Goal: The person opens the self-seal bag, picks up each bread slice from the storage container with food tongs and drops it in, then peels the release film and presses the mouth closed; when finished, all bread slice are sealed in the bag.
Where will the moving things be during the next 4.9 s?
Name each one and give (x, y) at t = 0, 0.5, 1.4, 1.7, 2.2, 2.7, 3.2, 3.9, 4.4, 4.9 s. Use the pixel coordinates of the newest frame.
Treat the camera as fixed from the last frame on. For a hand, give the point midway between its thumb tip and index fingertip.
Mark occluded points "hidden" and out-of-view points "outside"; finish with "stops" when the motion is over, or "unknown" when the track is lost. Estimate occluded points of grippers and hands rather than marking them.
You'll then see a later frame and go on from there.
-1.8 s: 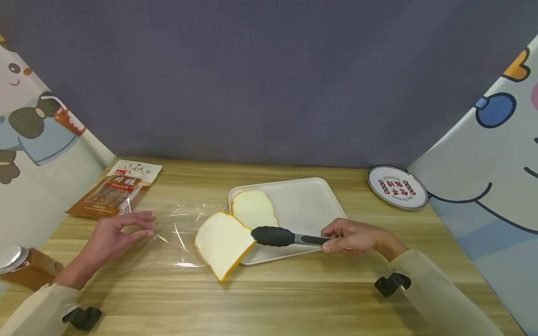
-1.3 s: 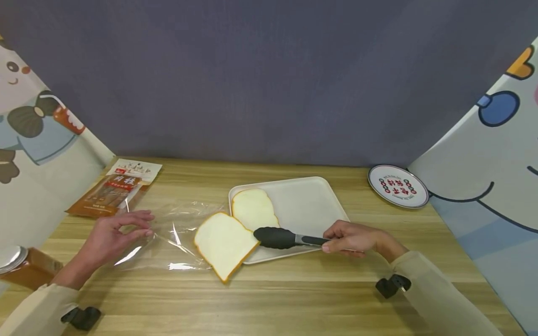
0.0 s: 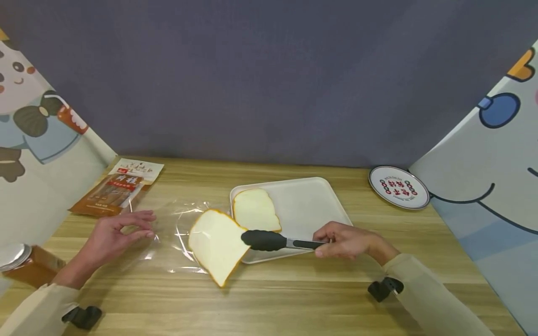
black and steel food tongs: (291, 244) (287, 243) (290, 243) (289, 241) (283, 244) (284, 244) (279, 242) (278, 241) (273, 239) (269, 240)
slice of white bread: (218, 245) (215, 248) (216, 251) (213, 247) (207, 254) (210, 253) (204, 250) (204, 247) (200, 241) (197, 243)
right hand: (324, 257) (317, 257) (322, 256) (319, 255) (314, 257) (314, 257) (311, 256) (309, 257) (305, 254) (300, 254)

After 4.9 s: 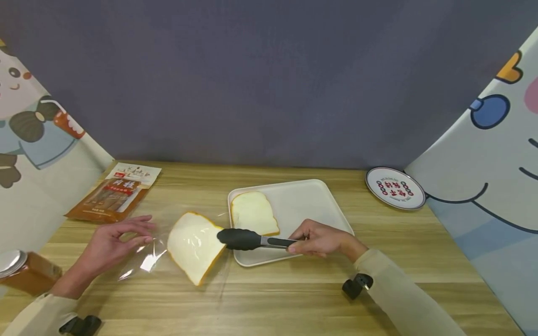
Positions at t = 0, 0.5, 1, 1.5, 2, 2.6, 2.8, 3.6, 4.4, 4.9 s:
black and steel food tongs: (266, 242) (264, 241) (259, 240) (255, 240) (255, 239) (253, 236) (253, 237) (270, 227) (317, 229) (320, 241)
slice of white bread: (195, 246) (193, 246) (188, 246) (186, 246) (185, 245) (187, 239) stops
right hand: (297, 255) (295, 255) (292, 255) (290, 254) (289, 254) (277, 252) (278, 253) (293, 244) (341, 250) (345, 258)

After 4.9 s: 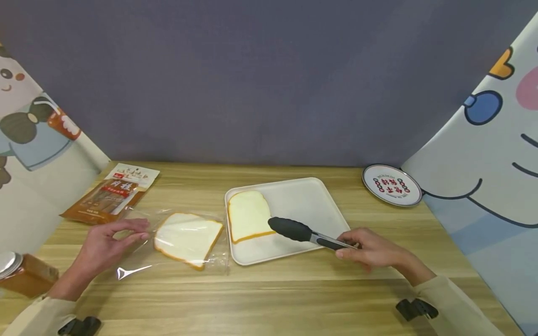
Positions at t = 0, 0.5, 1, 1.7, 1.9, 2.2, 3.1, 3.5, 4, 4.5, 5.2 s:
black and steel food tongs: (316, 238) (318, 233) (315, 231) (308, 232) (307, 236) (308, 236) (318, 229) (315, 227) (304, 225) (302, 227) (293, 228)
slice of pale yellow bread: (250, 216) (250, 216) (250, 216) (246, 214) (245, 213) (245, 213) (246, 210) (245, 209) (244, 207) stops
right hand: (341, 254) (352, 255) (351, 252) (337, 250) (333, 251) (334, 251) (343, 245) (340, 242) (331, 245) (322, 245) (311, 245)

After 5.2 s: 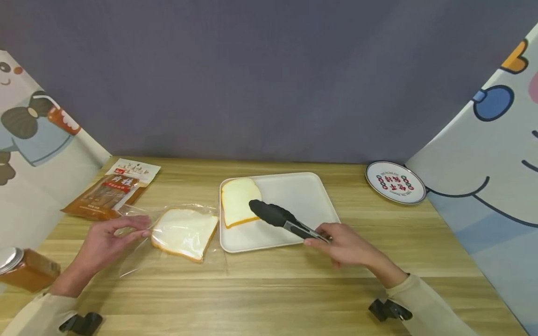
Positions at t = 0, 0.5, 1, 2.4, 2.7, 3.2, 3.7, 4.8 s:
black and steel food tongs: (294, 226) (295, 230) (292, 226) (317, 228) (322, 230) (315, 230) (311, 231) (310, 232)
slice of pale yellow bread: (241, 202) (243, 201) (243, 202) (247, 217) (247, 218) (247, 218) (244, 218) (242, 216)
right hand: (312, 244) (311, 243) (306, 236) (334, 238) (337, 240) (339, 249) stops

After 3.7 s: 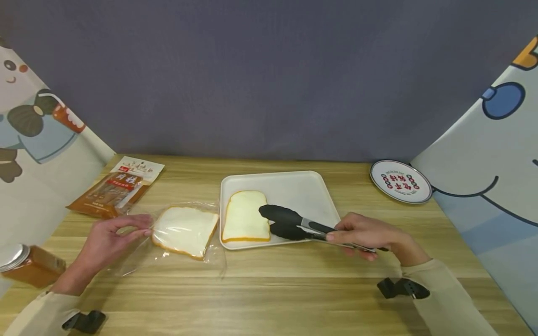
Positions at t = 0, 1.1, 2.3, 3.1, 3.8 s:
black and steel food tongs: (314, 231) (313, 231) (299, 237) (299, 239) (308, 236)
slice of pale yellow bread: (246, 217) (245, 214) (240, 203) (240, 203) (245, 204)
right hand: (340, 247) (341, 249) (313, 255) (312, 258) (323, 256)

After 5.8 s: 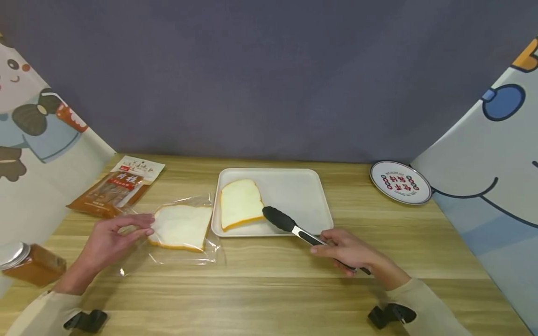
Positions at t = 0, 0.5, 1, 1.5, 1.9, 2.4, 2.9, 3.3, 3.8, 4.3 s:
black and steel food tongs: (306, 236) (313, 239) (317, 237) (327, 241) (328, 242) (323, 233) (324, 229) (320, 237) (318, 234) (309, 236)
slice of pale yellow bread: (241, 203) (245, 207) (248, 206) (256, 209) (256, 210) (254, 209) (254, 209) (249, 211) (245, 210) (233, 220)
left hand: (149, 233) (142, 231) (138, 230) (137, 230) (138, 230) (140, 228) (140, 229) (140, 230) (137, 230) (135, 231)
right hand: (322, 255) (326, 257) (331, 255) (345, 260) (345, 260) (342, 252) (341, 244) (337, 254) (338, 253) (331, 255)

